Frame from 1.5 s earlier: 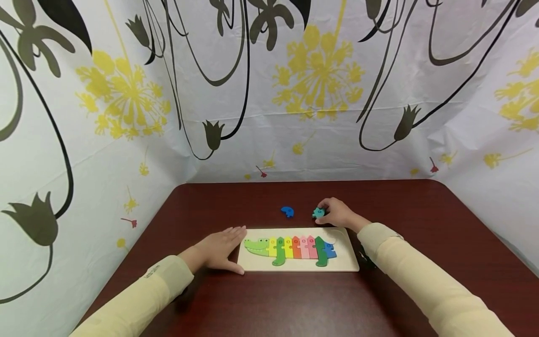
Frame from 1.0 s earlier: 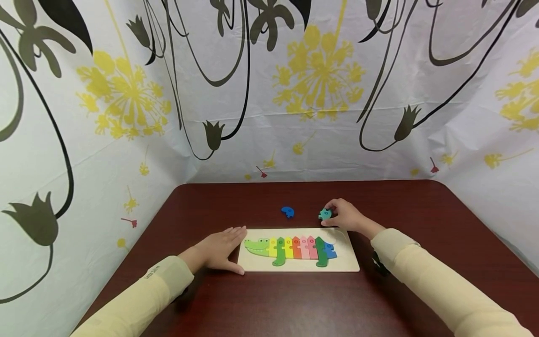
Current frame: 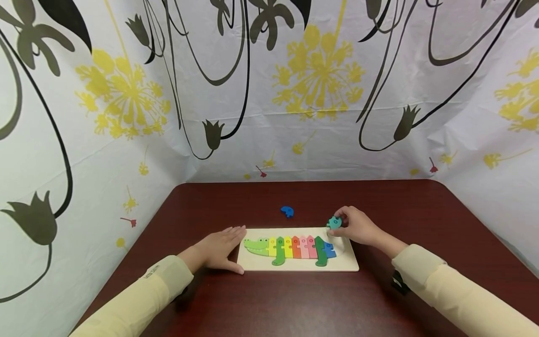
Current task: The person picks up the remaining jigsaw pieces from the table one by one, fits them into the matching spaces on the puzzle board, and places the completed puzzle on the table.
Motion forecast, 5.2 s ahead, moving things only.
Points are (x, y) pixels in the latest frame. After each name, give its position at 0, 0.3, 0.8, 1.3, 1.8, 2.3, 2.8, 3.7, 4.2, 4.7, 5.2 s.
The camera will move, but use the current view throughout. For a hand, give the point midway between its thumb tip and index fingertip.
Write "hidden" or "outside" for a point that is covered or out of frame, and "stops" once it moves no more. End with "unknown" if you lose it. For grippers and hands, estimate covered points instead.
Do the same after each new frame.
teal jigsaw piece: (334, 223) (338, 225) (340, 233) (341, 239) (341, 242) (340, 244) stops
right hand: (337, 226) (341, 228) (342, 236) (343, 242) (342, 247) (342, 248) (342, 249) (341, 251) (342, 250) (341, 247) (334, 231)

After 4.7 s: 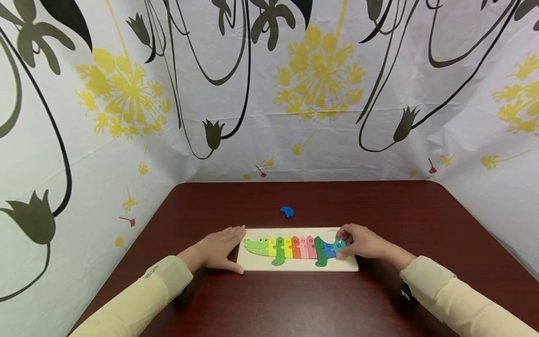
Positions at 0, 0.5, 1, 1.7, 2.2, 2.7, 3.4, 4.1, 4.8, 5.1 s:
blue crocodile tail-tip jigsaw piece: (288, 211) (288, 211) (288, 211) (288, 211) (288, 211) (288, 211) (288, 211) (289, 209) (301, 207) (307, 207)
right hand: (341, 247) (334, 231) (324, 218) (300, 208) (296, 208) (293, 211) (292, 212) (294, 212) (305, 209) (311, 210)

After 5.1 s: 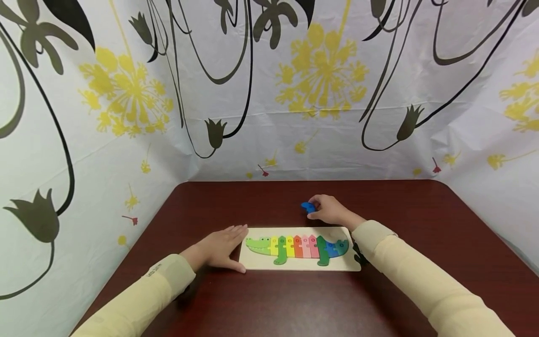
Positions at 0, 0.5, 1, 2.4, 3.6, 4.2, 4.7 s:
blue crocodile tail-tip jigsaw piece: (309, 207) (318, 209) (324, 213) (338, 226) (339, 233) stops
right hand: (313, 209) (322, 212) (329, 215) (343, 230) (344, 236) stops

